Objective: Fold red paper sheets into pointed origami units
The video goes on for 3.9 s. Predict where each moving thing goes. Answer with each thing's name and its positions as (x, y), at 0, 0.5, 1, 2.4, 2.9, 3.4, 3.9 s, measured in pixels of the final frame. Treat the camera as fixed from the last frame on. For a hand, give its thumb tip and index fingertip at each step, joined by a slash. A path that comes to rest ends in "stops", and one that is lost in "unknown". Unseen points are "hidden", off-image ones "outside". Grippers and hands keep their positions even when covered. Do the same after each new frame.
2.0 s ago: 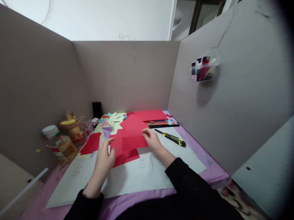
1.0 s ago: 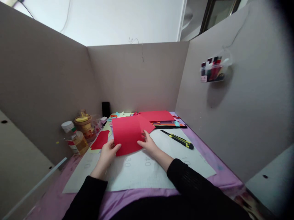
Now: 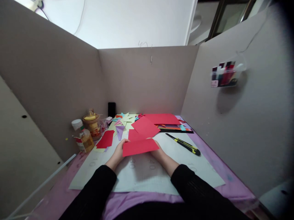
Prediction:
red paper sheet: (140, 147) (137, 135) (138, 138) (139, 137) (138, 139) (141, 156) (138, 160)
left hand: (131, 144)/(130, 143) (132, 143)/(132, 140) (132, 143)/(133, 139) (134, 147)/(136, 145) (134, 147)/(136, 145) (132, 145)/(132, 145) (129, 144)/(130, 146)
right hand: (146, 142)/(144, 142) (144, 143)/(143, 140) (146, 142)/(145, 140) (144, 145)/(143, 143) (145, 146)/(143, 143) (147, 144)/(146, 143) (150, 145)/(149, 146)

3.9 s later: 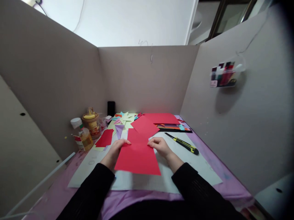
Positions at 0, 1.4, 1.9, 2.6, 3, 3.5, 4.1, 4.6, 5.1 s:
red paper sheet: (138, 158) (141, 149) (134, 129) (136, 130) (136, 124) (136, 125) (136, 124) (133, 122) (137, 125)
left hand: (128, 142)/(129, 145) (134, 141)/(132, 129) (133, 135)/(132, 132) (132, 134)/(127, 130) (139, 133)/(138, 137) unknown
right hand: (150, 143)/(149, 144) (146, 140)/(148, 140) (143, 133)/(147, 137) (143, 134)/(146, 138) (143, 131)/(144, 137) (143, 133)/(146, 138) (147, 129)/(147, 134) (157, 123)/(157, 128) (152, 129)/(152, 124)

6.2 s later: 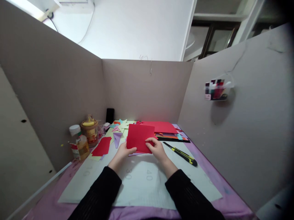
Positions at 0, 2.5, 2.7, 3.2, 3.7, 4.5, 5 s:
red paper sheet: (140, 139) (132, 149) (135, 151) stops
black and yellow utility knife: (183, 155) (172, 148) (156, 146) (157, 153) (157, 157) (157, 160) (156, 160)
left hand: (138, 148)/(135, 145) (127, 149)/(122, 142) (130, 149)/(130, 147) (135, 155)/(135, 148) (136, 154)/(135, 147) (135, 154)/(135, 147) (131, 153)/(136, 152)
right hand: (147, 143)/(146, 141) (168, 151)/(167, 146) (155, 148)/(153, 144) (160, 156)/(154, 152) (159, 160)/(153, 155) (159, 164)/(153, 159) (159, 163)/(153, 159)

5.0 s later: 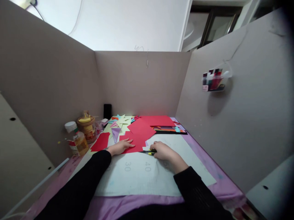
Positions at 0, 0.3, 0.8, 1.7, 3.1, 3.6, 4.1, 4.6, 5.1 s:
red paper sheet: (133, 145) (133, 146) (133, 146) (133, 146) (128, 137) (115, 129) (114, 127) (127, 143) (130, 139)
red paper sheet: (142, 129) (142, 129) (142, 129) (142, 129) (142, 129) (144, 126) (146, 124) (134, 138) hidden
black and yellow utility knife: (153, 152) (152, 153) (144, 155) hidden (174, 145) stops
right hand: (157, 155)/(151, 152) (155, 157)/(149, 153) (149, 157)/(145, 155) unknown

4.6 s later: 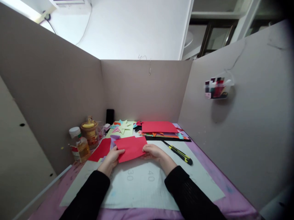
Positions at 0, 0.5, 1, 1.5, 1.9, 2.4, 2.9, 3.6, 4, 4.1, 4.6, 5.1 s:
red paper sheet: (130, 150) (133, 145) (132, 143) (133, 144) (134, 144) (134, 147) (136, 160) (138, 166) (137, 170) (136, 170) (136, 172) (133, 167)
left hand: (126, 150)/(125, 145) (127, 144)/(121, 134) (127, 144)/(124, 137) (127, 144)/(126, 138) (128, 145)/(129, 141) (128, 146)/(128, 143) (131, 149)/(132, 145) (129, 152)/(131, 151) (127, 150)/(128, 150) (126, 150)/(126, 151) (128, 151)/(125, 150) (128, 149)/(125, 145)
right hand: (142, 148)/(143, 149) (141, 143)/(142, 138) (140, 144)/(139, 141) (141, 146)/(140, 142) (141, 147)/(140, 144) (141, 148)/(140, 147) (142, 147)/(140, 147) (143, 151)/(141, 148) (145, 150)/(144, 147) (146, 150)/(145, 148) (146, 154)/(145, 156) (148, 157)/(146, 153)

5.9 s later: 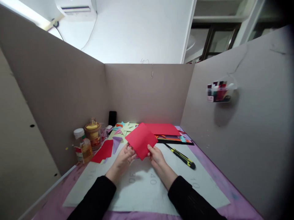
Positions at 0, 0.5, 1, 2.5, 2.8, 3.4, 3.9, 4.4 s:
red paper sheet: (141, 141) (137, 145) (141, 145) (139, 156) stops
left hand: (132, 150)/(133, 140) (137, 153)/(135, 145) (135, 152)/(134, 149) (143, 177)/(145, 169) (144, 178)/(146, 166) (134, 178)/(129, 171) (133, 174)/(137, 165) (132, 177)/(127, 170)
right hand: (148, 144)/(149, 148) (148, 146)/(149, 148) (149, 147)/(154, 151) (149, 156)/(149, 155) (147, 174)/(140, 164) (155, 173)/(151, 165) (142, 174)/(138, 165) (156, 172)/(155, 166)

